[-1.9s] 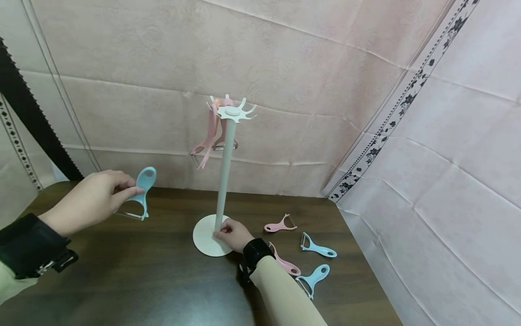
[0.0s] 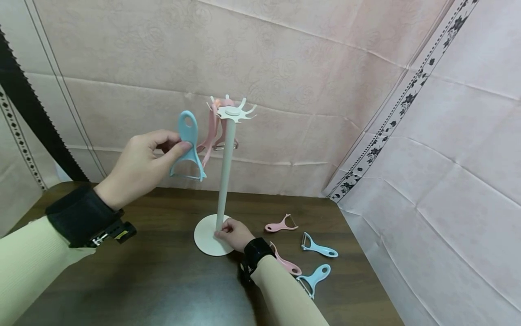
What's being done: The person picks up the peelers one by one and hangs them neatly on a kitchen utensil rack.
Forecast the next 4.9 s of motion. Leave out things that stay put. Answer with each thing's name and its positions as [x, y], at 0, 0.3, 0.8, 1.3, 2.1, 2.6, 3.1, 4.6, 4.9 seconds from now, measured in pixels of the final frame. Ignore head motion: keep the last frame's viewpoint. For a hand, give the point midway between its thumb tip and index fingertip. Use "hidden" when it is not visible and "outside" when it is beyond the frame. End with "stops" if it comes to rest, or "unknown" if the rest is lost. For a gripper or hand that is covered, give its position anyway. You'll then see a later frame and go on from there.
blue peeler: [189, 146] [201, 143] [208, 143] [210, 144] [212, 146] [214, 148] stops
left hand: [186, 148] [197, 146] [208, 143] [208, 144] [210, 149] [205, 157] [178, 189] [221, 232] [220, 233]
right hand: [217, 233] [217, 233] [217, 233] [217, 233] [217, 233] [217, 234] [217, 234] [277, 230] [276, 232]

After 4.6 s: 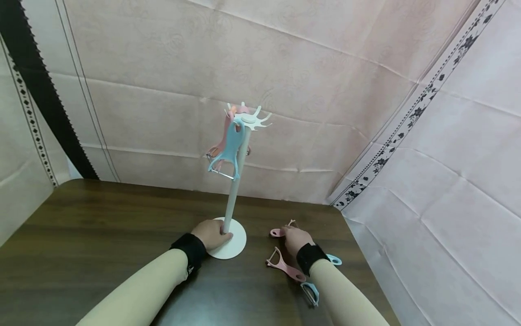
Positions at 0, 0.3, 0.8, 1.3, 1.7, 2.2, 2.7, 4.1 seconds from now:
pink peeler: [282, 232] [282, 232] [280, 235] [278, 234] [276, 233] [273, 224] [278, 175] [262, 130]
right hand: [282, 235] [281, 236] [282, 236] [282, 236] [280, 235] [278, 227] [273, 176] [256, 128]

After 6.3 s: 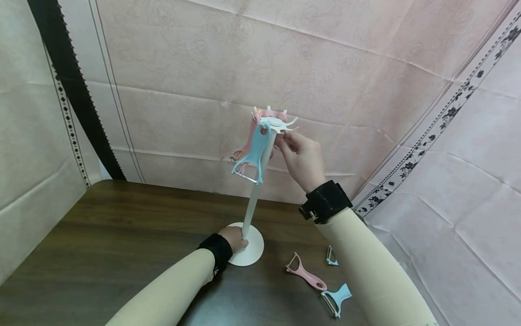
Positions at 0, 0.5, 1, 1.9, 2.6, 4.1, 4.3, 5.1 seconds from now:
pink peeler: [304, 273] [304, 273] [304, 273] [304, 273] [304, 273] [297, 253] [295, 244] [308, 200]
right hand: [275, 137] [273, 139] [289, 148] [306, 262] [312, 280] [301, 261] [298, 254] [316, 199]

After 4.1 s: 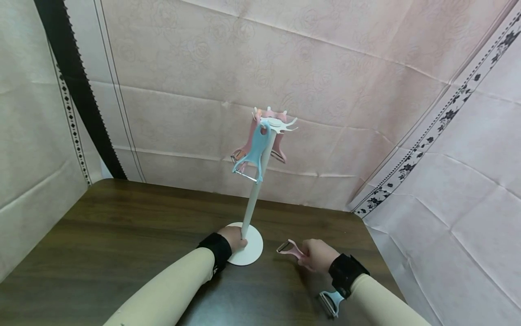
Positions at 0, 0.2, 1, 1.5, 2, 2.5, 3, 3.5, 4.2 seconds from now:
pink peeler: [296, 253] [294, 244] [308, 200] [308, 181] [307, 166] [303, 141] [297, 141] [296, 143] [288, 145]
right hand: [299, 261] [297, 253] [315, 199] [318, 175] [311, 151] [304, 123] [298, 121] [294, 120] [289, 128]

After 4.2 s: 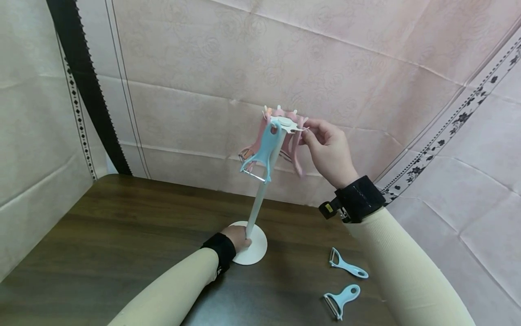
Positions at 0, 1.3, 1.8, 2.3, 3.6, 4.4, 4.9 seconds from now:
blue peeler: [342, 298] [342, 298] [342, 298] [338, 304] [322, 284] [317, 280] [314, 279]
right hand: [299, 127] [319, 258] [333, 293] [331, 298] [322, 281] [314, 279] [311, 273]

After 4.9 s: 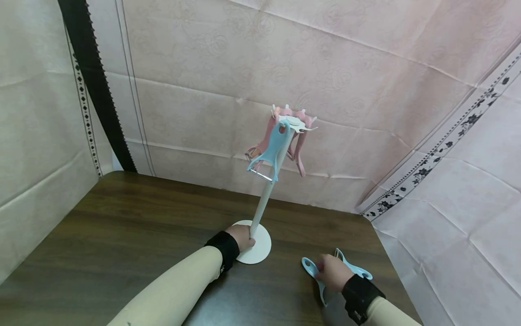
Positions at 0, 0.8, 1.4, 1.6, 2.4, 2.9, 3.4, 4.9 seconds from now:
blue peeler: [318, 279] [315, 215] [314, 193] [310, 182] [299, 158] [297, 158] [294, 158] [287, 155]
right hand: [315, 273] [313, 212] [316, 187] [311, 177] [300, 153] [297, 153] [296, 156] [325, 245]

